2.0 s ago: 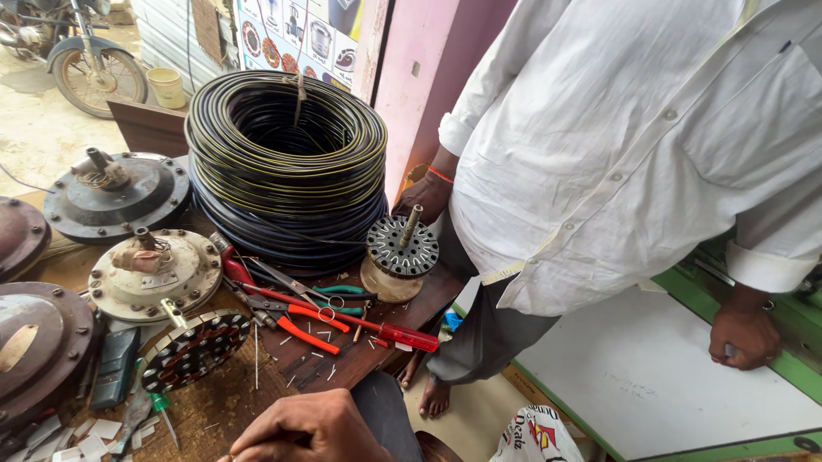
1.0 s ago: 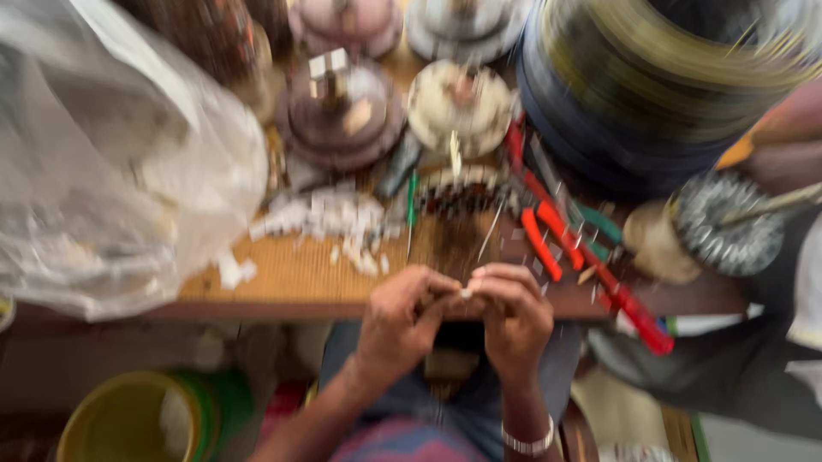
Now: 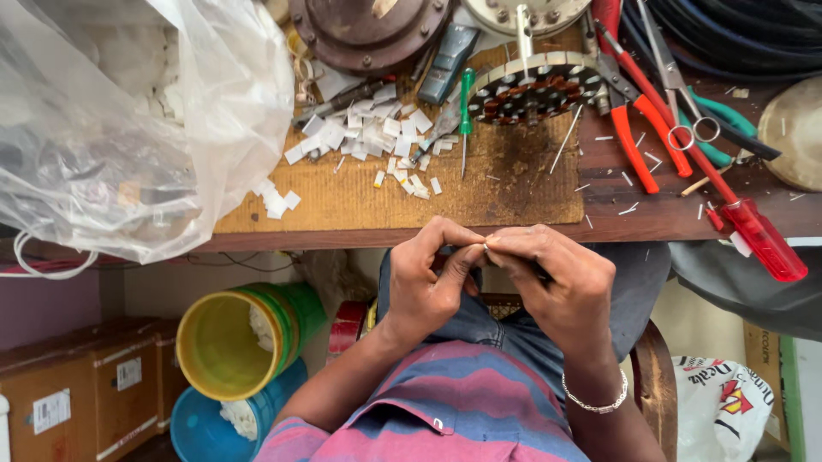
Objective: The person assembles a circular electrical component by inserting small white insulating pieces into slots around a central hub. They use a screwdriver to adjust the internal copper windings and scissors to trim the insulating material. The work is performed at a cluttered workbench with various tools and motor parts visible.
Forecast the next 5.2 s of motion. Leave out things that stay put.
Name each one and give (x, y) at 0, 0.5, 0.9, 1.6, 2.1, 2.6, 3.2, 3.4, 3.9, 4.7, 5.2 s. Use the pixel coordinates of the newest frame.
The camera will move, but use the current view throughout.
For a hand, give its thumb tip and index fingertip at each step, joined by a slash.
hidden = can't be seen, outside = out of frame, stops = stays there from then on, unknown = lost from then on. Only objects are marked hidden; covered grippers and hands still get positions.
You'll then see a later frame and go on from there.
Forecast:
copper-wound stator with metal shaft: (533, 90) (533, 90) (533, 90) (533, 90) (551, 84) (532, 89) (519, 93) (510, 93) (522, 86) (527, 79) (520, 88)
small white insulating piece: (485, 245) hidden hidden (560, 180) (576, 83) (558, 95) (533, 93) (534, 96) (534, 96) (535, 90) (531, 96)
left hand: (482, 248)/(479, 247) (488, 232)/(489, 223) (492, 245)/(494, 225) (529, 227)/(530, 176) (536, 102)/(561, 46) (535, 101)/(546, 66) (526, 110)/(540, 58) (523, 99)/(540, 49) (520, 97)/(525, 77) (521, 103)/(505, 88) (512, 112)/(505, 93)
right hand: (495, 252)/(502, 240) (501, 229)/(502, 223) (500, 239)/(507, 231) (566, 175)/(575, 176) (586, 84)/(594, 79) (567, 95)/(568, 86) (542, 103)/(542, 91) (542, 100)/(551, 86) (552, 94)/(553, 86) (556, 98)/(543, 87) (539, 100)/(533, 97)

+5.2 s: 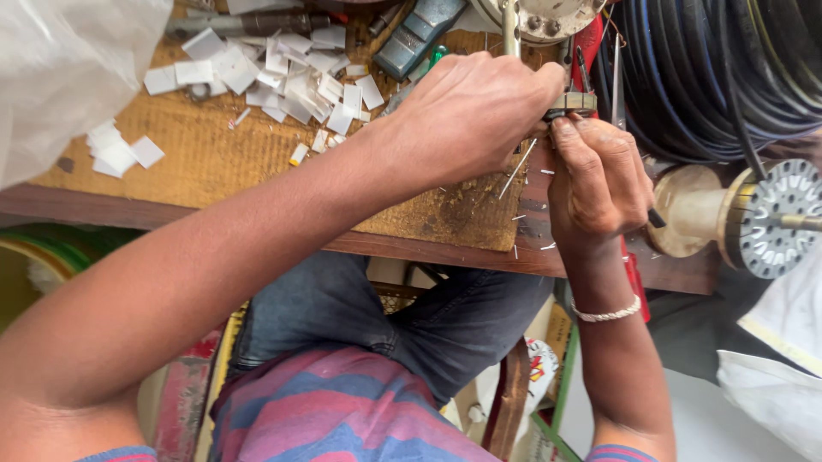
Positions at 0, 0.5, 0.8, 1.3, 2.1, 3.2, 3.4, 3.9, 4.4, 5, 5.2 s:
copper-wound stator with metal shaft: (555, 105) (558, 110) (525, 130) (522, 194) (522, 231) (518, 218) (518, 219) (517, 220) (520, 207) stops
small white insulating piece: (556, 115) (545, 155) (539, 178) (528, 215) (532, 252) (520, 236) (520, 236) (518, 238) (522, 223) stops
left hand: (521, 121)/(523, 96) (522, 124)/(540, 85) (515, 175)/(556, 130) (507, 212)/(527, 175) (521, 256)/(544, 217) (513, 243)/(521, 194) (514, 242)/(516, 192) (515, 244)/(523, 192) (514, 231)/(526, 181) (519, 226)/(517, 181) (519, 221)/(517, 180)
right hand: (560, 121)/(563, 120) (551, 133)/(576, 116) (515, 143)/(560, 105) (537, 234)/(545, 183) (526, 258)/(548, 213) (518, 234)/(545, 211) (524, 236)/(549, 204) (511, 238)/(542, 203) (511, 229)/(542, 197) (516, 221)/(535, 199) (515, 221)/(535, 197)

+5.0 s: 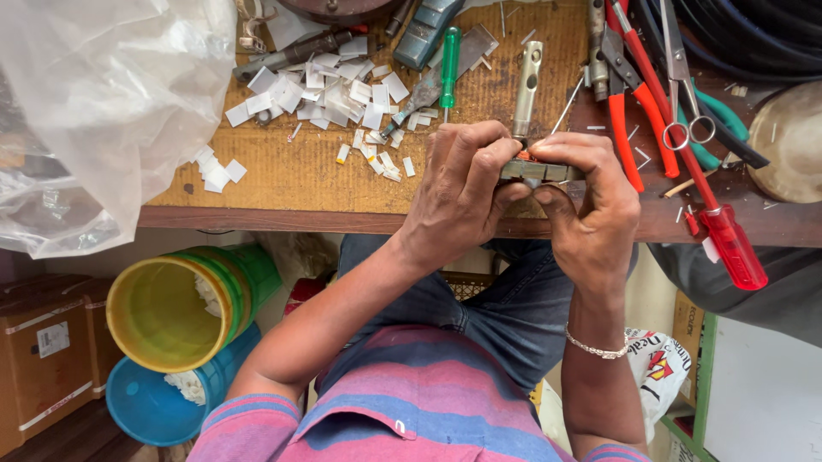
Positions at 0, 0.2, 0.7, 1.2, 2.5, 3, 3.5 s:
copper-wound stator with metal shaft: (529, 168) (528, 167) (536, 167) (564, 171) (523, 176) (505, 126) (546, 170)
left hand: (531, 188)/(515, 141) (530, 182)/(514, 140) (540, 179)/(521, 143) (527, 200)/(537, 169) (497, 160)/(525, 122) (510, 166)/(486, 103) (531, 202)/(584, 169)
right hand: (523, 182)/(544, 157) (522, 183)/(544, 156) (527, 178)/(547, 149) (597, 209)/(585, 188) (640, 129)/(636, 103) (597, 204)/(597, 181) (469, 30)/(503, 39)

